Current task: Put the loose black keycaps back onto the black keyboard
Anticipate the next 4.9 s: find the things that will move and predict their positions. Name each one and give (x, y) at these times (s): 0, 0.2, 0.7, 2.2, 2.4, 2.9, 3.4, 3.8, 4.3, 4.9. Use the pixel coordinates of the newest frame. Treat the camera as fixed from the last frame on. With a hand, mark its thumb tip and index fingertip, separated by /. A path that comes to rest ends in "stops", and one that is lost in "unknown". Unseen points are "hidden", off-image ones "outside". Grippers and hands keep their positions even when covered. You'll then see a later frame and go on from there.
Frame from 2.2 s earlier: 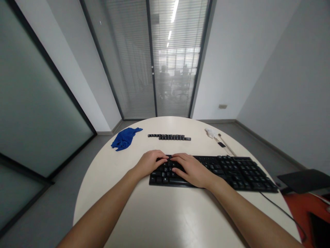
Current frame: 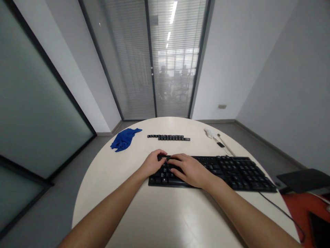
black keycap: (159, 139) (159, 139) (159, 139) (171, 159) (170, 159) (170, 160) (170, 160) (169, 162) (169, 161) hidden
right hand: (172, 170)/(167, 163) (172, 170)/(167, 163) (172, 153)/(169, 152) (172, 160)/(169, 159) (171, 161)/(168, 160) (171, 160)/(169, 160) (171, 161)/(169, 162) (172, 165)/(168, 164) (171, 164)/(170, 165) (166, 144)/(166, 142)

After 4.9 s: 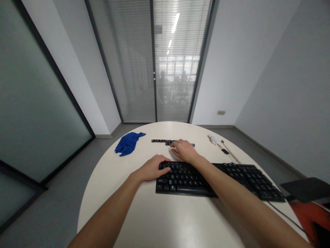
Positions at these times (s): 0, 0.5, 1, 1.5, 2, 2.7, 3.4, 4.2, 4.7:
black keycap: (167, 144) (166, 144) (175, 156) (183, 165) (182, 165) (182, 167) (181, 167) hidden hidden
black keycap: (170, 144) (170, 144) (170, 144) (170, 144) (170, 144) (170, 144) (170, 144) (169, 144) (171, 151)
right hand: (172, 150)/(172, 148) (167, 144)/(165, 143) (178, 158)/(175, 155) (185, 168)/(181, 166) (184, 167)/(181, 167) (185, 171)/(181, 170) (182, 169)/(180, 171) (171, 146)/(169, 144) (173, 152)/(169, 151)

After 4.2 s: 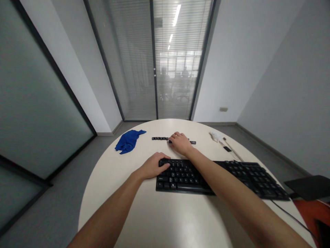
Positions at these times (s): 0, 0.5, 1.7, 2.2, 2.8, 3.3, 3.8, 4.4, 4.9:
black keycap: (170, 142) (172, 149) (187, 164) (188, 164) (190, 165) (190, 168) hidden hidden hidden
left hand: (169, 164)/(171, 160) (169, 165)/(171, 160) (169, 164)/(171, 160) (169, 165)/(171, 160) (169, 165)/(171, 160) (169, 165)/(171, 160) (167, 150)/(168, 149) (174, 145)/(175, 140) (174, 148)/(173, 147)
right hand: (172, 143)/(170, 141) (174, 150)/(170, 149) (190, 167)/(184, 164) (190, 166)/(183, 164) (191, 167)/(188, 168) (189, 186)/(186, 173) (197, 201)/(185, 169) (189, 199)/(179, 166) (200, 198)/(187, 164)

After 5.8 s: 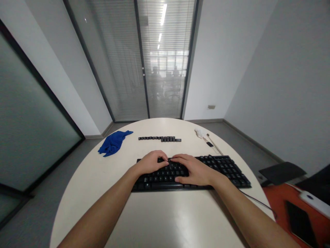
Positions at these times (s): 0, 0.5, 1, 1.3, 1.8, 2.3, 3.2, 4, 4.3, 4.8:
black keycap: (162, 141) (162, 141) (162, 141) (162, 141) (162, 141) (162, 141) (161, 145) (166, 158) (168, 161) (168, 162)
left hand: (168, 163)/(168, 163) (168, 163)/(169, 162) (169, 164)/(168, 167) (170, 162)/(169, 163) (169, 163)/(167, 161) (160, 151)/(160, 147) (162, 147)/(162, 148) (166, 160)/(168, 159) (167, 163)/(169, 162) (167, 162)/(168, 163)
right hand: (177, 181)/(170, 160) (177, 181)/(170, 163) (176, 181)/(169, 163) (176, 181)/(170, 163) (187, 193)/(176, 158) (177, 193)/(170, 158) stops

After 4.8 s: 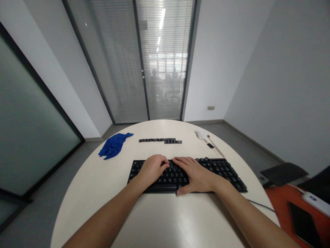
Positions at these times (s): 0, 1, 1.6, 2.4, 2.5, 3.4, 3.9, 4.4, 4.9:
black keycap: (166, 143) (166, 143) (166, 143) (165, 142) (164, 143) (171, 164) stops
left hand: (169, 164)/(169, 165) (170, 169)/(169, 171) (165, 164)/(166, 164) (162, 162)/(161, 162) (162, 162)/(161, 162) (162, 162)/(161, 163) (162, 162)/(162, 163) stops

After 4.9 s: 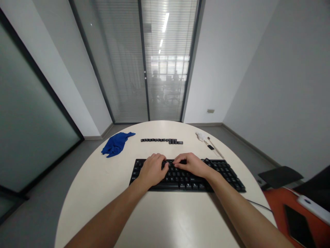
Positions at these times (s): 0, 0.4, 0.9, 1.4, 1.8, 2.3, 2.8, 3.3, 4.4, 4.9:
black keycap: (170, 143) (170, 143) (170, 143) (170, 143) (169, 143) (170, 151) (178, 162) stops
right hand: (174, 165)/(173, 166) (177, 167)/(174, 170) (174, 163)/(176, 169) (173, 147)/(172, 146) (170, 144)/(169, 144) (172, 150)/(169, 150) (181, 163)/(176, 162) (180, 165)/(175, 164) (180, 165)/(176, 164) (181, 165)/(174, 168)

